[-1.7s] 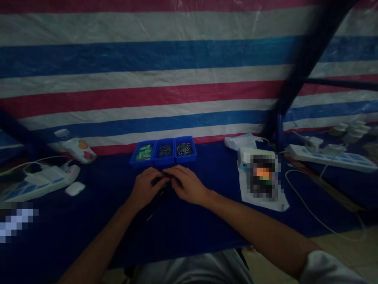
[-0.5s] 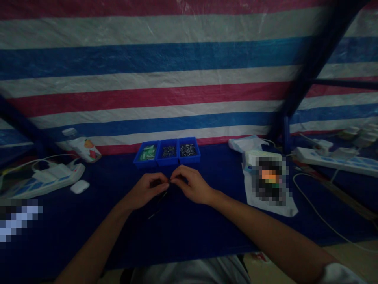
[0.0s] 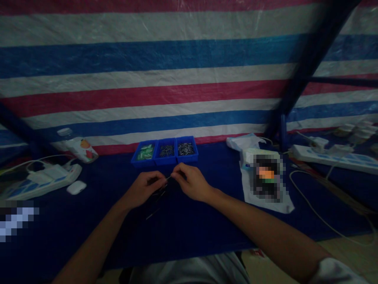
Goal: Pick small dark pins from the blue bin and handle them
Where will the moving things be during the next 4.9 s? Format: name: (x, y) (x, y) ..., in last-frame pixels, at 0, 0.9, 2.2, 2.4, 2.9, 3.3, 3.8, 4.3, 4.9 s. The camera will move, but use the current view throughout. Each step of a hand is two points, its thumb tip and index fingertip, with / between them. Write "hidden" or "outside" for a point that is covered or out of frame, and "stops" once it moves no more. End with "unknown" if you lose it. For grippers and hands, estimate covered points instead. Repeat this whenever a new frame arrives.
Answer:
small dark metal pin: (168, 179) (167, 179) hidden hidden (174, 163) (186, 154) hidden hidden hidden
left hand: (168, 180)/(165, 186) (164, 182)/(164, 187) (158, 207)/(165, 177) (160, 198)/(164, 177) (162, 202)/(166, 178) (158, 220)/(169, 180) (162, 197)/(168, 179) (165, 189)/(166, 177) (156, 190)/(161, 181)
right hand: (172, 174)/(173, 176) (171, 173)/(179, 182) (181, 184)/(169, 182) (182, 183)/(169, 181) (179, 160)/(178, 160) (188, 151)/(188, 158) (213, 179)/(210, 171) (270, 189)/(278, 182) (261, 200)/(257, 195)

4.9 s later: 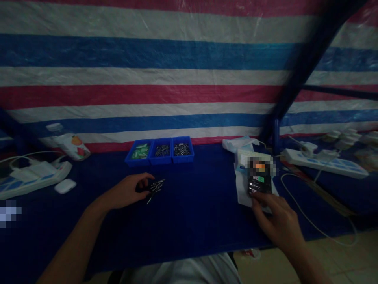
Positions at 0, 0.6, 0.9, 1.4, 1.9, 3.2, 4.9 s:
left hand: (150, 191)/(155, 181) (149, 189)/(156, 184) (149, 190)/(153, 186) (148, 183)/(148, 181) (153, 177)/(151, 170) (152, 176)/(153, 172) (156, 188)/(163, 184)
right hand: (254, 201)/(250, 197) (264, 194)/(268, 183) (259, 193)/(266, 180) (224, 191)/(223, 176) (155, 180)/(145, 176) (189, 145)/(188, 152) (282, 194)/(283, 179)

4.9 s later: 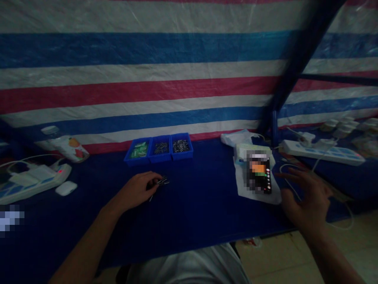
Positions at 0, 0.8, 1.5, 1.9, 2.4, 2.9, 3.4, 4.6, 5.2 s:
small dark metal pin: hidden hidden (169, 168) (163, 166) (162, 166) (163, 168) (183, 149) hidden hidden
left hand: (157, 185)/(163, 182) (158, 178)/(161, 175) (162, 169)/(162, 171) (160, 168)/(159, 173) (157, 168)/(159, 165) (158, 170)/(159, 178) (155, 166)/(156, 170) (168, 191)/(169, 177) (171, 181)/(166, 184)
right hand: (282, 185)/(282, 170) (273, 184)/(267, 175) (193, 181)/(186, 164) (164, 159)/(168, 169) (167, 164)/(167, 165) (165, 166)/(167, 169) (183, 145)/(186, 156) (264, 196)/(267, 177) (269, 195)/(272, 178)

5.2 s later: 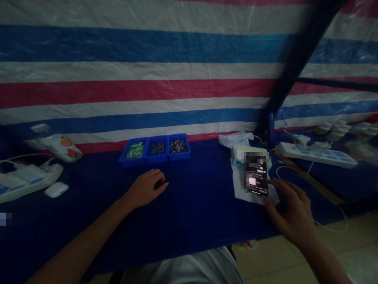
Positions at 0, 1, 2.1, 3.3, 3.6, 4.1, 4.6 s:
left hand: (167, 182)/(162, 185) (169, 177)/(166, 181) (157, 167)/(158, 165) (130, 198)/(134, 194) (138, 190)/(142, 193) (148, 202)/(150, 177) (163, 183)/(163, 168)
right hand: (265, 196)/(268, 180) (165, 197)/(159, 190) (164, 165)/(163, 168) (162, 187)/(156, 185) (165, 183)/(159, 185) (178, 166)/(174, 166) (176, 169)/(173, 170)

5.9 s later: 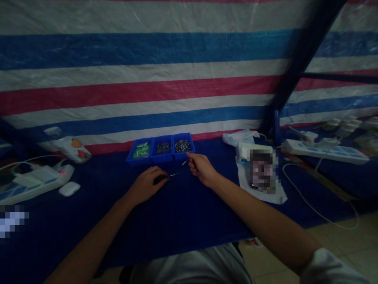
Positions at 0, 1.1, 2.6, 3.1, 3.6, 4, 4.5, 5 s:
small dark metal pin: (174, 174) (173, 174) (167, 171) (177, 154) hidden hidden hidden hidden
left hand: (167, 178)/(167, 178) (166, 178)/(167, 179) (164, 175)/(165, 173) (160, 171)/(162, 171) (156, 177)/(160, 174) (166, 188)/(164, 171) (167, 181)/(167, 178) (167, 178)/(167, 179)
right hand: (185, 152)/(190, 161) (175, 173)/(173, 174) (171, 167)/(174, 173) (181, 153)/(180, 159) (169, 183)/(163, 177) (169, 183)/(164, 180) (174, 179)/(168, 180) (176, 175)/(171, 177)

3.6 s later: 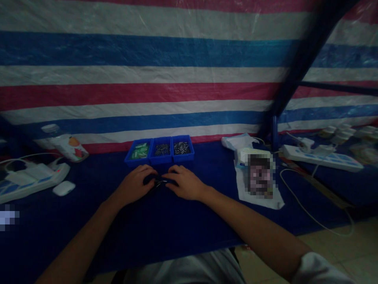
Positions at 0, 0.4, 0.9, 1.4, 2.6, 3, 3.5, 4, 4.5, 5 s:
small dark metal pin: hidden hidden hidden hidden hidden hidden hidden (168, 173) (167, 166) (181, 162)
left hand: (155, 178)/(158, 176) (164, 190)/(162, 173) (165, 183)/(165, 180) (165, 180)/(165, 181) stops
right hand: (167, 185)/(161, 179) (167, 186)/(162, 182) (172, 182)/(166, 182) (174, 177)/(169, 179) (185, 149)/(186, 158) (175, 164)/(174, 165) (167, 183)/(165, 182) (176, 176)/(166, 175) (173, 171)/(165, 167) (182, 150)/(185, 161)

